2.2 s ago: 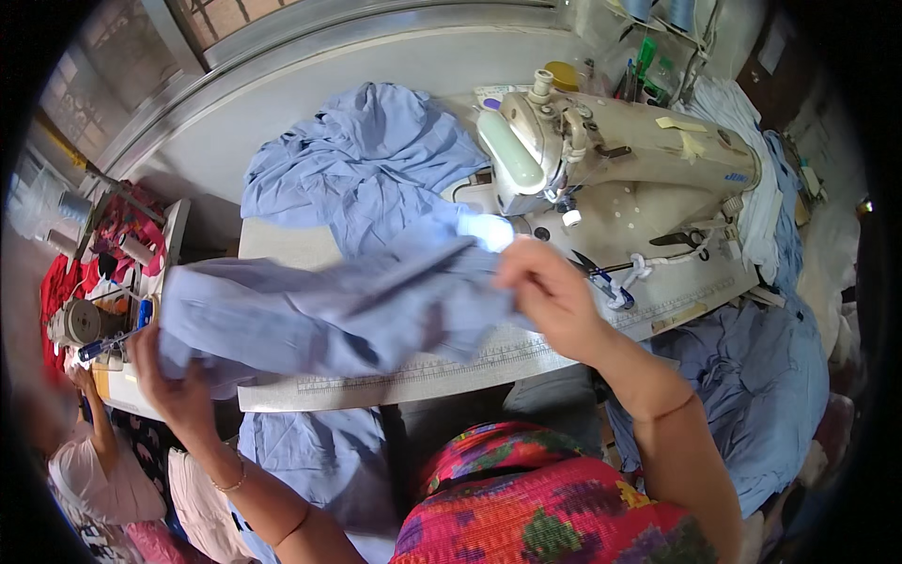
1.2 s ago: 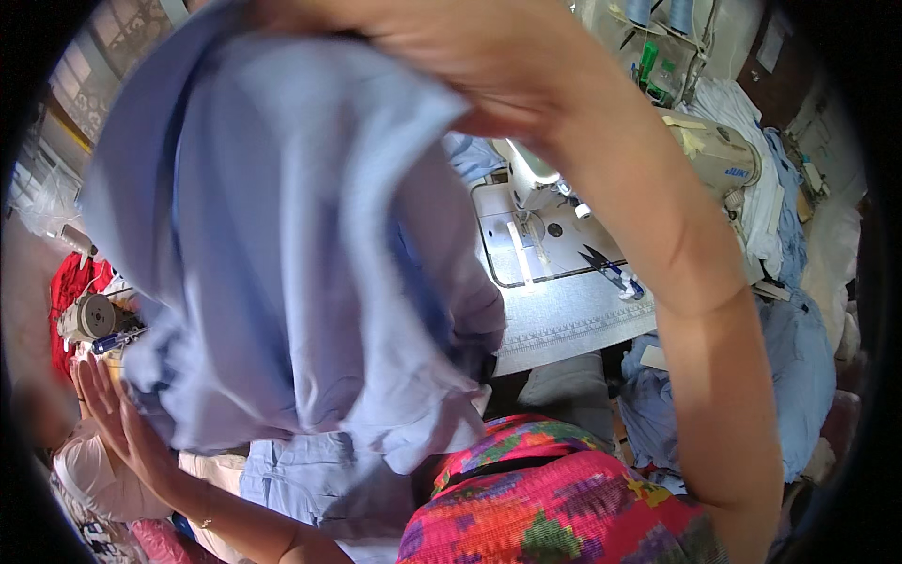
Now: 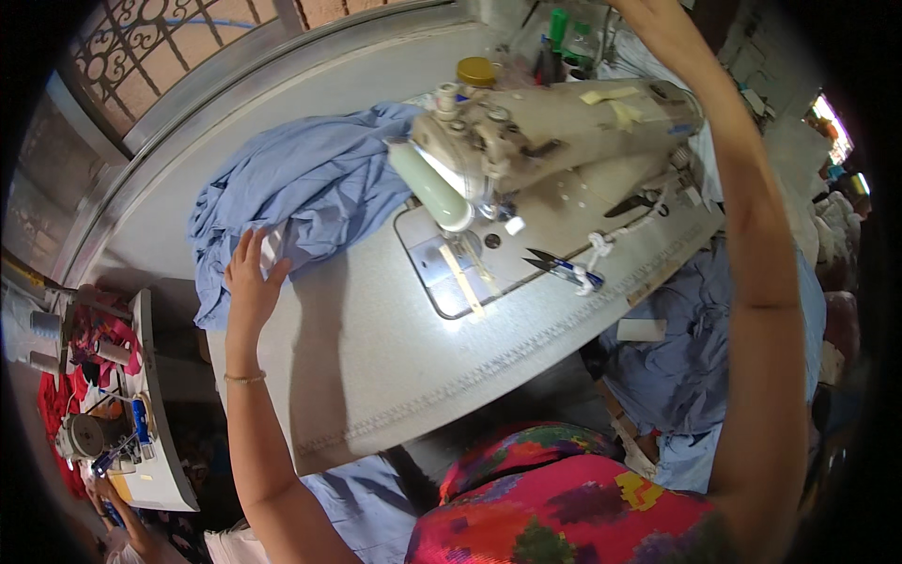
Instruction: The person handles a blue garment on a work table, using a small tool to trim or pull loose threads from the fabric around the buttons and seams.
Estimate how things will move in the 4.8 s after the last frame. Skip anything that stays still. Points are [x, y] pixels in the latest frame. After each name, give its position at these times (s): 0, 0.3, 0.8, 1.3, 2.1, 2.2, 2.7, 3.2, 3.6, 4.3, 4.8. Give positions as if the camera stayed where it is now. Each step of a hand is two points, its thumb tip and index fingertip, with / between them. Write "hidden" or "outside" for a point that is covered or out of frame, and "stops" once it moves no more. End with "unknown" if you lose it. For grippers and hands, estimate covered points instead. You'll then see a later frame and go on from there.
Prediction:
light blue buttoned shirt: [676, 345] [676, 345] [676, 345] [676, 345] [676, 345] [676, 345] [704, 341] [700, 341] [580, 337] [352, 268] [378, 348]
left hand: [282, 263]/[262, 230] [312, 341]/[290, 314] [367, 365]/[338, 342] [366, 367]/[343, 346] [338, 363]/[323, 342] [332, 364]/[316, 343] [357, 365]/[336, 343] [345, 363]/[332, 339] [611, 464]/[632, 405] [63, 359]/[43, 311] [292, 476]/[287, 449]
right hand: outside [687, 82]/[689, 81] [710, 110]/[701, 106] [709, 103]/[696, 101] [752, 316]/[770, 297] [780, 333]/[800, 315] [764, 352]/[760, 351] [814, 320]/[823, 313] [697, 412]/[764, 361] [695, 215]/[675, 95] [509, 448]/[483, 434]

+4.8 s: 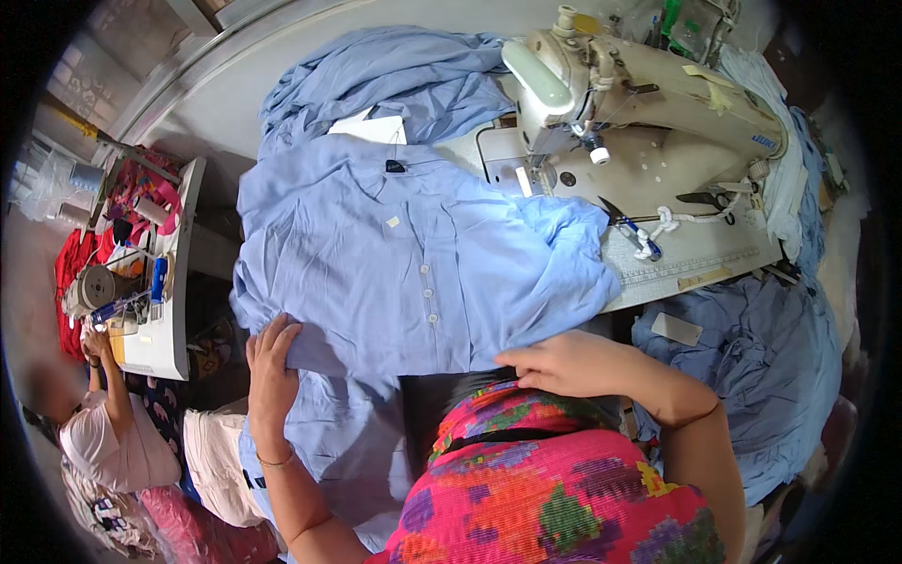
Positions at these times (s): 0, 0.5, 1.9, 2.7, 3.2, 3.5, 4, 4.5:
light blue buttoned shirt: [416, 268] [418, 275] [416, 281] [421, 271] [421, 273] [420, 271] [414, 226] [399, 204]
left hand: [293, 362]/[298, 331] [410, 292]/[403, 264] [392, 245]/[391, 240] [275, 365]/[277, 360] [249, 343]/[245, 329] [280, 314]/[267, 307] [369, 90]/[360, 59] [474, 276]/[467, 256]
right hand: [526, 387]/[504, 364] [462, 261]/[459, 245] [418, 224]/[410, 217] [468, 192]/[456, 174] [460, 224]/[444, 197] [466, 234]/[451, 220] [507, 224]/[507, 213] [465, 297]/[429, 267]

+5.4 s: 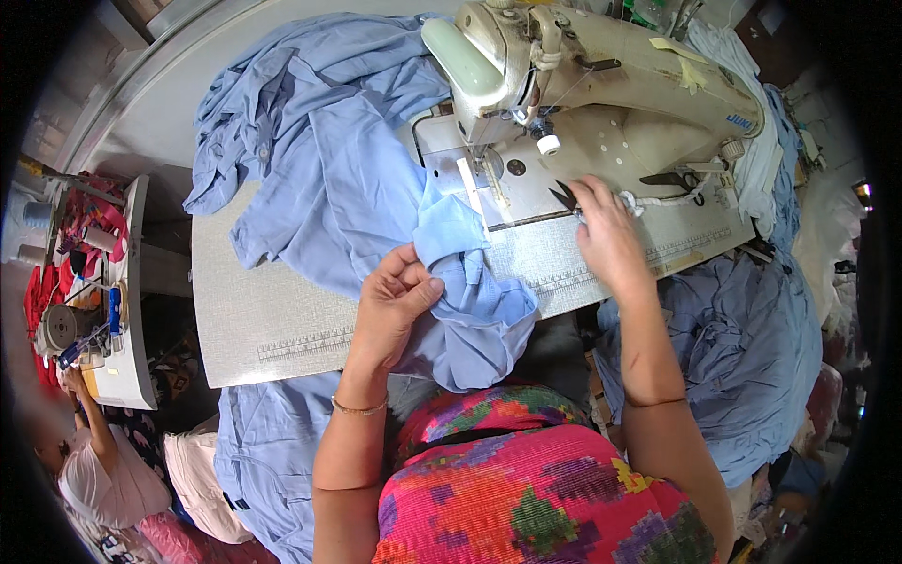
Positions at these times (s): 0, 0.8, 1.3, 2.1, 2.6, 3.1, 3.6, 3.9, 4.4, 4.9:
blue thread snips on a white cord: [575, 202] [478, 269] [475, 269] [474, 271] [486, 269] [465, 274] [477, 235] [477, 212] [486, 266] [478, 262]
left hand: [438, 278]/[437, 249] [435, 261]/[444, 251] [440, 264]/[444, 250] [444, 268]/[445, 255] [444, 268]/[443, 256] [435, 265]/[440, 252] [461, 285]/[444, 250] [436, 273]/[444, 265] [442, 260]/[451, 253] [444, 262]/[450, 255]
right hand: [587, 219]/[575, 186] [488, 283]/[484, 261] [490, 282]/[493, 269] [505, 281]/[496, 271] [480, 285]/[478, 267] [473, 286]/[472, 266] [463, 249]/[448, 211] [466, 228]/[455, 193] [486, 276]/[484, 258] [488, 278]/[494, 265]

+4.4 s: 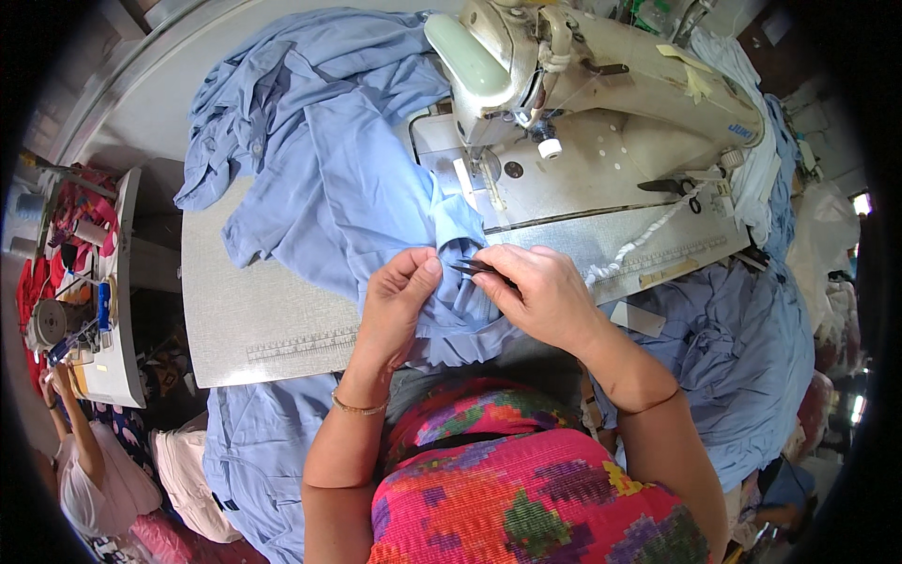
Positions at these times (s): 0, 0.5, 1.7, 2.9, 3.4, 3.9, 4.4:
blue thread snips on a white cord: [482, 269] [473, 266] [480, 265] [480, 245] [482, 254] [465, 262] [462, 262]
right hand: [481, 280]/[480, 262] [483, 281]/[490, 269] [468, 275]/[471, 261] [459, 261]/[460, 230] [469, 268]/[468, 245] [478, 277]/[483, 265] [471, 276]/[477, 264]

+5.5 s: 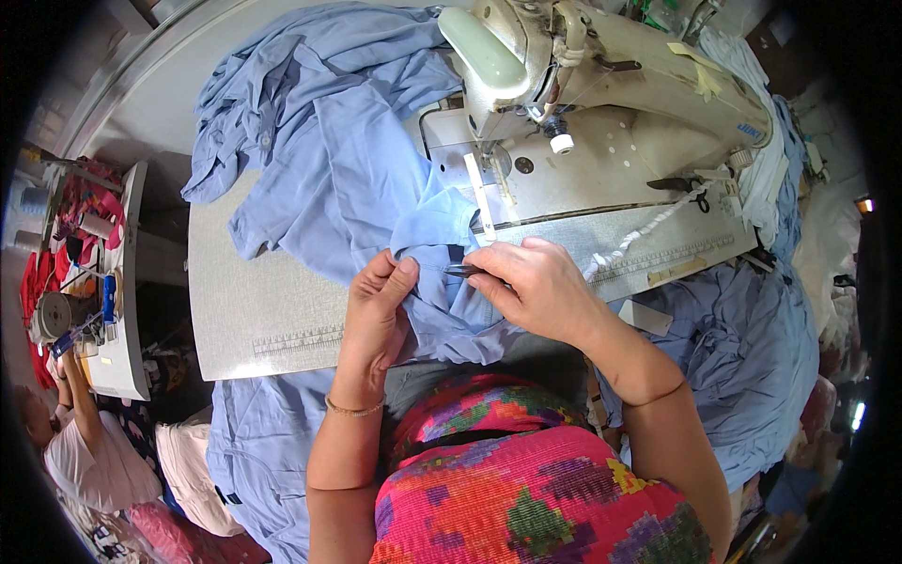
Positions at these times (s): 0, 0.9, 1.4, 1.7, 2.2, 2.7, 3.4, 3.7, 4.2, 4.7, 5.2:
blue thread snips on a white cord: [468, 271] [470, 266] [468, 270] [465, 273] [475, 273] [455, 267] [454, 264] [454, 263] [466, 237] [454, 221] [462, 268]
left hand: [411, 261]/[423, 252] [427, 270]/[422, 254] [430, 270]/[424, 253] [431, 271]/[425, 253] [430, 269]/[425, 253] [426, 259]/[418, 252] [426, 257]/[417, 251] [427, 257]/[419, 251] [420, 263]/[415, 251] [426, 277]/[414, 254] [430, 271]/[417, 248]
right hand: [476, 284]/[475, 266] [478, 279]/[478, 263] [477, 283]/[480, 270] [483, 284]/[485, 278] [467, 284]/[465, 270] [463, 275]/[462, 259] [457, 273]/[462, 264] [456, 273]/[463, 262] [441, 255]/[434, 219] [438, 232]/[439, 203] [472, 284]/[476, 270]

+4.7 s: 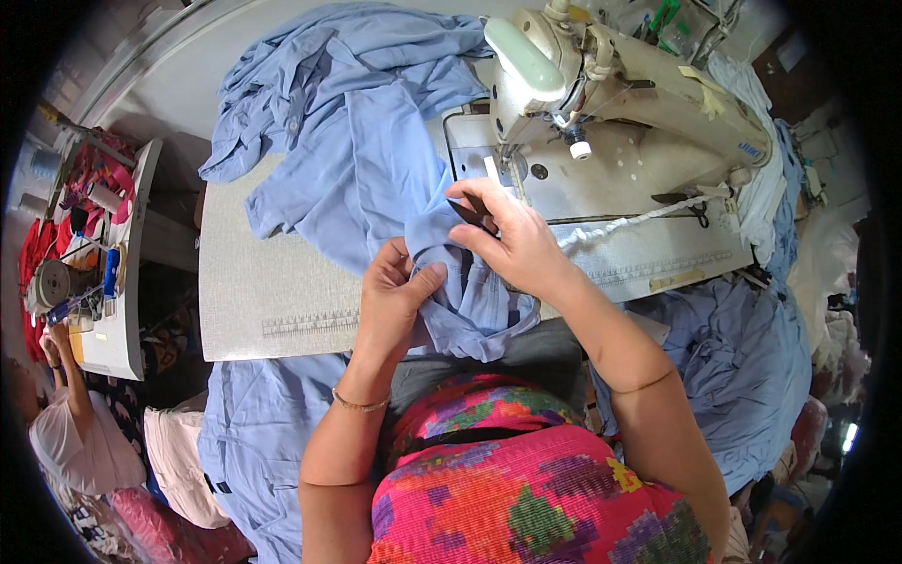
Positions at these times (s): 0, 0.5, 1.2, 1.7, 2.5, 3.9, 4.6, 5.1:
blue thread snips on a white cord: [476, 216] [480, 261] [467, 293] [473, 218] [485, 276] [461, 248] [468, 249] [471, 248]
left hand: [444, 268]/[434, 246] [448, 263]/[436, 240] [445, 263]/[434, 240] [440, 271]/[432, 244] [413, 221]/[429, 214] [436, 246]/[429, 221] stops
right hand: [461, 225]/[463, 198] [488, 277]/[493, 264] [479, 295]/[477, 277] [453, 236]/[441, 213] [474, 289]/[467, 260] [486, 262]/[484, 253] [464, 261]/[469, 245] [474, 261]/[481, 246]

